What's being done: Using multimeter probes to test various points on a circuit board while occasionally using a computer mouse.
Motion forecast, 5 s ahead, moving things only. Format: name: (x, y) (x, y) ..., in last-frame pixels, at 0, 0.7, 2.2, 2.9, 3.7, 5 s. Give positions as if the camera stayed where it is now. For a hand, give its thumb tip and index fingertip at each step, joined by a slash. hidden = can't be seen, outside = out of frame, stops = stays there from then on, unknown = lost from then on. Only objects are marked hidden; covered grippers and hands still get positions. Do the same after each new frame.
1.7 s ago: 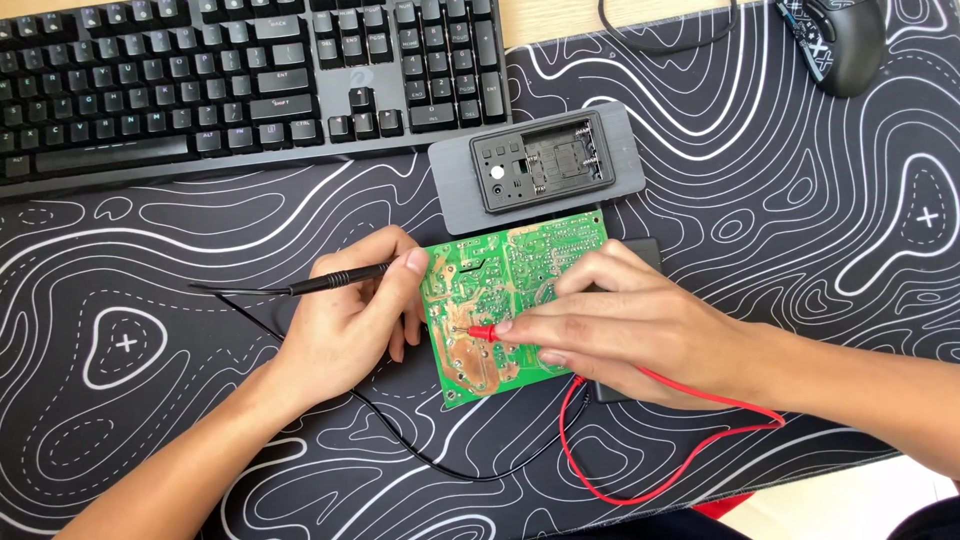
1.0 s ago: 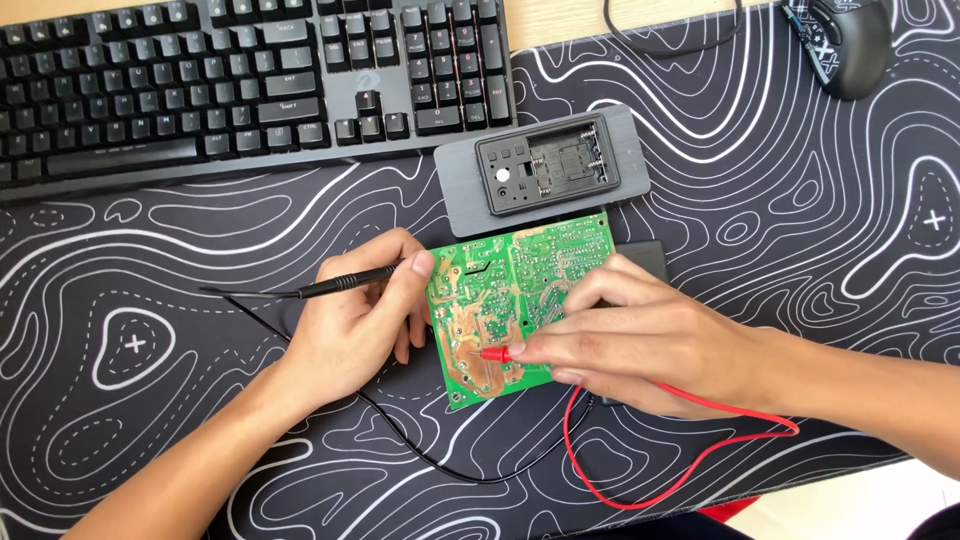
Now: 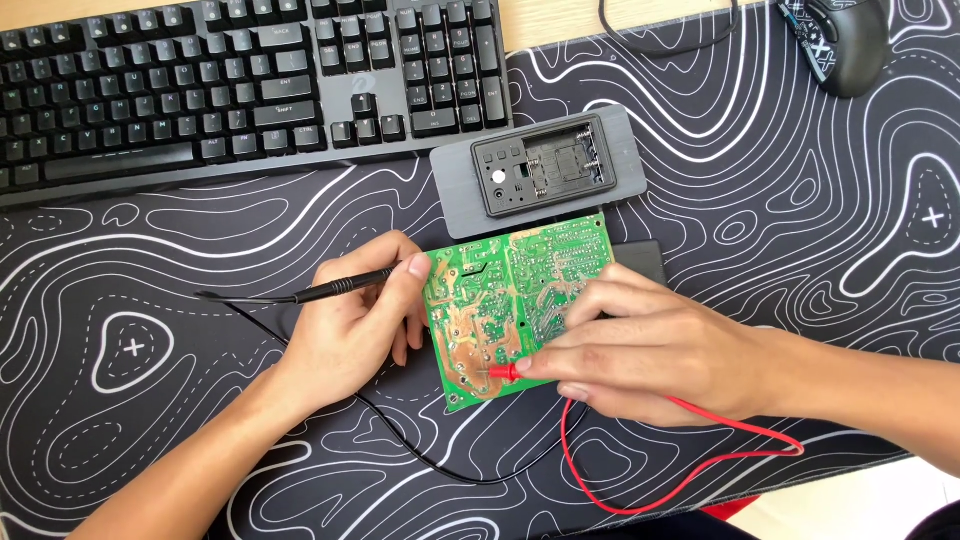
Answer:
red multimeter probe: (555, 376) (585, 348) (662, 273) (604, 378) (633, 357) (642, 281)
right hand: (564, 392)/(527, 364) (578, 363)/(550, 342) (626, 275)/(615, 270) (575, 398)/(578, 354) (599, 372)/(579, 373) (617, 293)/(599, 276)

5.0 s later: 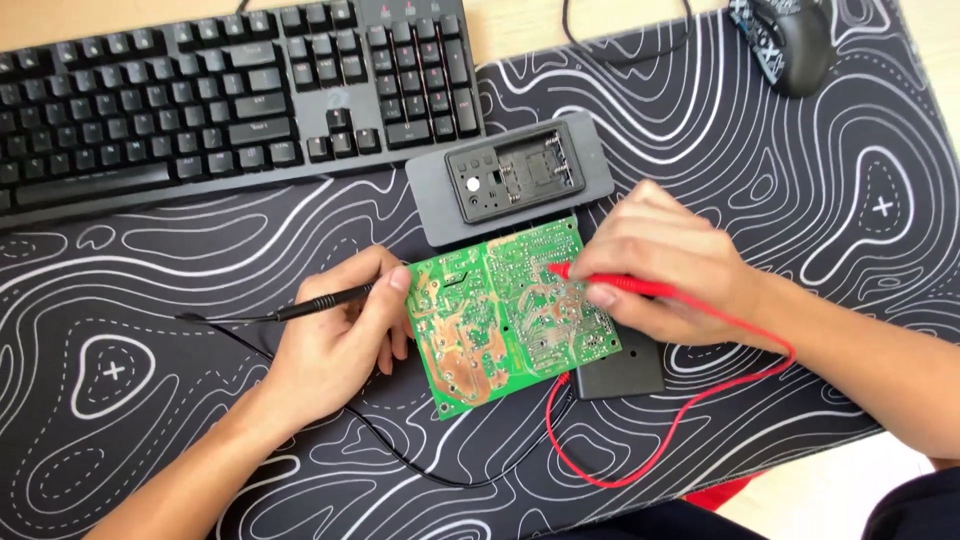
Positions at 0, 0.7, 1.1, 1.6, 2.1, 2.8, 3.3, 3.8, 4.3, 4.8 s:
green circuit board: (510, 315) (515, 320) (513, 322) (512, 328) (511, 322) (502, 330) (486, 322) (490, 309) (501, 302) (498, 308)
red multimeter probe: (612, 280) (627, 285) (624, 277) (615, 256) (627, 275) (656, 349) (655, 301) (668, 240) (633, 245) (629, 252)
black multimeter probe: (330, 300) (336, 296) (337, 293) (335, 264) (337, 272) (328, 269) (309, 245) (325, 264) (311, 259) (318, 259)
left hand: (404, 272)/(402, 315) (403, 274)/(418, 312) (403, 271)/(416, 314) (408, 261)/(420, 305) (407, 256)/(414, 309) (404, 255)/(396, 308) (387, 243)/(385, 294) (392, 250)/(392, 303) (397, 252)/(388, 291) (396, 250)/(386, 346)
right hand: (589, 292)/(572, 277) (600, 278)/(587, 296) (604, 265)/(590, 289) (591, 256)/(582, 267) (600, 268)/(579, 277) (655, 369)/(639, 385) (655, 310)/(631, 326) (677, 246)/(641, 250) (630, 255)/(598, 252) (619, 261)/(591, 257)

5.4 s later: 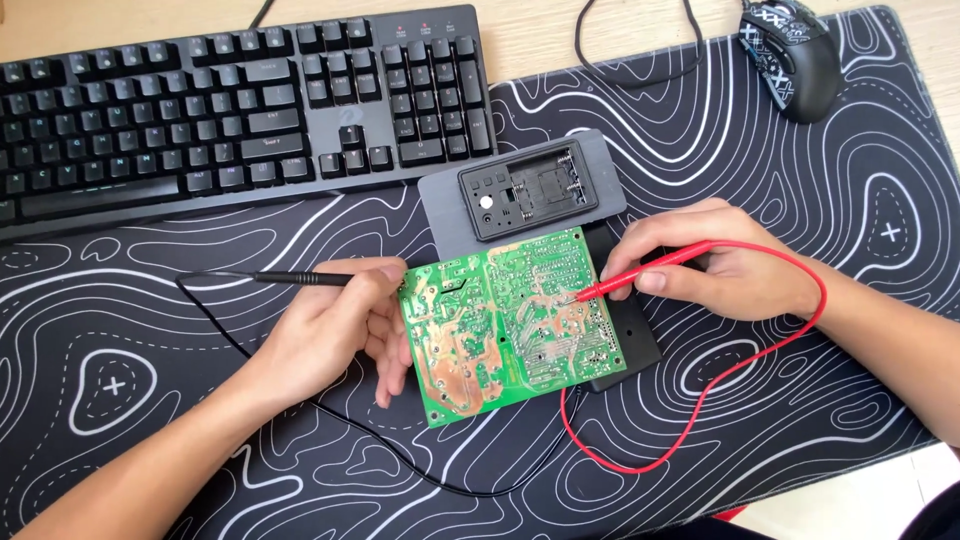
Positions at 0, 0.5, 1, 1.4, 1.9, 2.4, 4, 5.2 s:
red multimeter probe: (642, 272) (643, 276) (634, 290) (621, 282) (621, 282) (617, 281) stops
black multimeter probe: (315, 279) (326, 286) (328, 278) (326, 257) (328, 262) (336, 242) (333, 301) (336, 247)
left hand: (397, 282)/(408, 366) (404, 269)/(413, 343) (410, 268)/(402, 341) (412, 257)/(417, 299) (417, 266)/(416, 311) (417, 261)/(401, 337) (420, 272)/(392, 321) unknown
right hand: (638, 282)/(608, 281) (629, 283)/(608, 281) (623, 306)/(596, 295) (614, 296)/(583, 277) (613, 298)/(582, 278) (612, 298)/(581, 276) (609, 295)/(579, 277) (605, 291)/(578, 275)

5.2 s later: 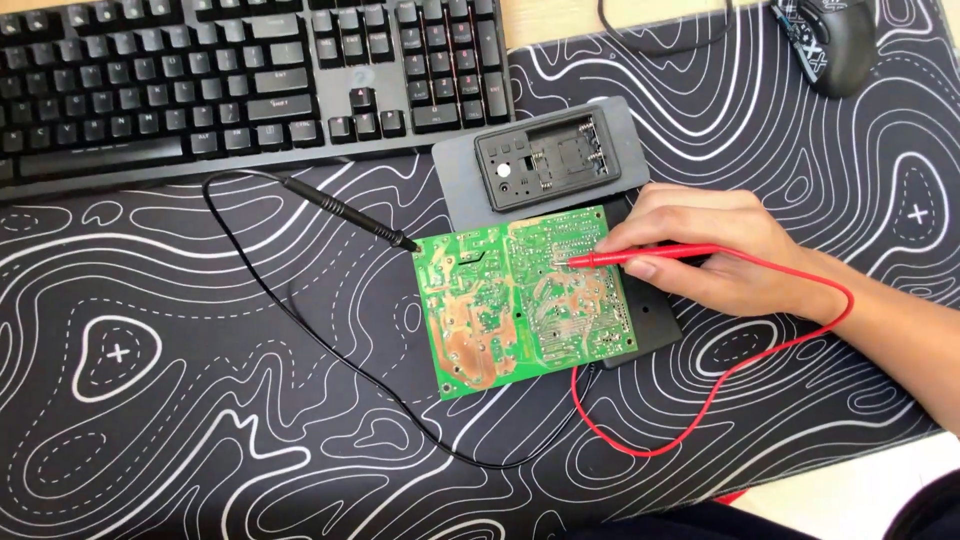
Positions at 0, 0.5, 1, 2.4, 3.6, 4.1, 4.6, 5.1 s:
red multimeter probe: (639, 255) (643, 259) (646, 266) (646, 269) (686, 295) (683, 283) (679, 275) (682, 264)
black multimeter probe: (348, 213) (348, 213) (348, 213) (341, 240) stops
right hand: (631, 267)/(601, 252) (633, 271)/(604, 253) (637, 276)/(604, 259) (632, 274)/(598, 261) (660, 286)/(631, 292) (663, 274)/(628, 276) (658, 269)/(627, 268) (665, 259)/(633, 257)

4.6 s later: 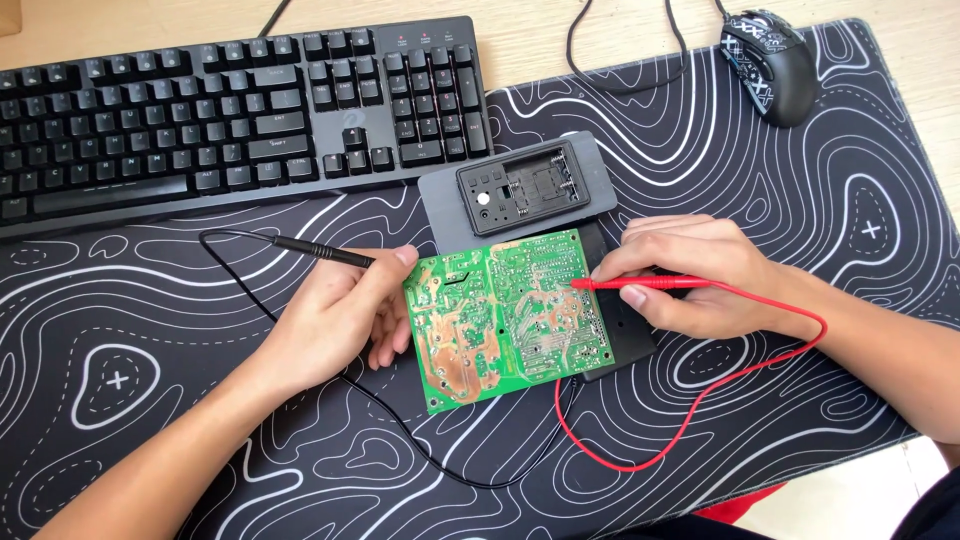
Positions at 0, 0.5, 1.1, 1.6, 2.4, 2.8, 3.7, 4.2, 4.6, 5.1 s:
left hand: (409, 253)/(413, 326) (408, 254)/(414, 328) (407, 252)/(414, 327) (410, 252)/(414, 328) (407, 254)/(411, 316) (409, 254)/(410, 316) (412, 251)/(408, 315) (410, 249)/(393, 325) (407, 249)/(393, 326) (404, 246)/(382, 334)

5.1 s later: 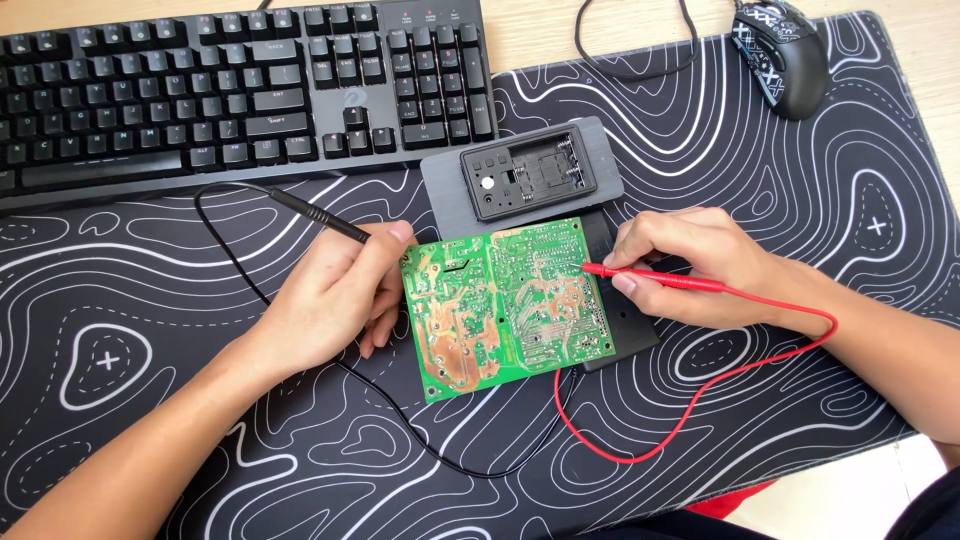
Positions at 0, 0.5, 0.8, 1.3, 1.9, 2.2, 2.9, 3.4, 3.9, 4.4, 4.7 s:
black multimeter probe: (327, 219) (328, 231) (326, 232) (327, 234) (326, 234) (326, 249) (320, 256) (321, 260) (331, 258) stops
left hand: (407, 229)/(382, 320) (401, 240)/(390, 311) (400, 237)/(399, 305) (402, 241)/(400, 305) (402, 242)/(404, 302) (406, 245)/(400, 310) (388, 250)/(379, 302) (383, 260)/(378, 307) (395, 242)/(395, 308) (389, 254)/(381, 302) (391, 253)/(388, 307)
right hand: (617, 271)/(613, 273) (618, 271)/(614, 274) (616, 271)/(613, 275) (614, 282)/(606, 292) (615, 279)/(609, 291) (617, 266)/(609, 277) (617, 273)/(626, 269) (619, 272)/(620, 264) (613, 274)/(607, 276) (616, 279)/(613, 268) (617, 277)/(615, 267)

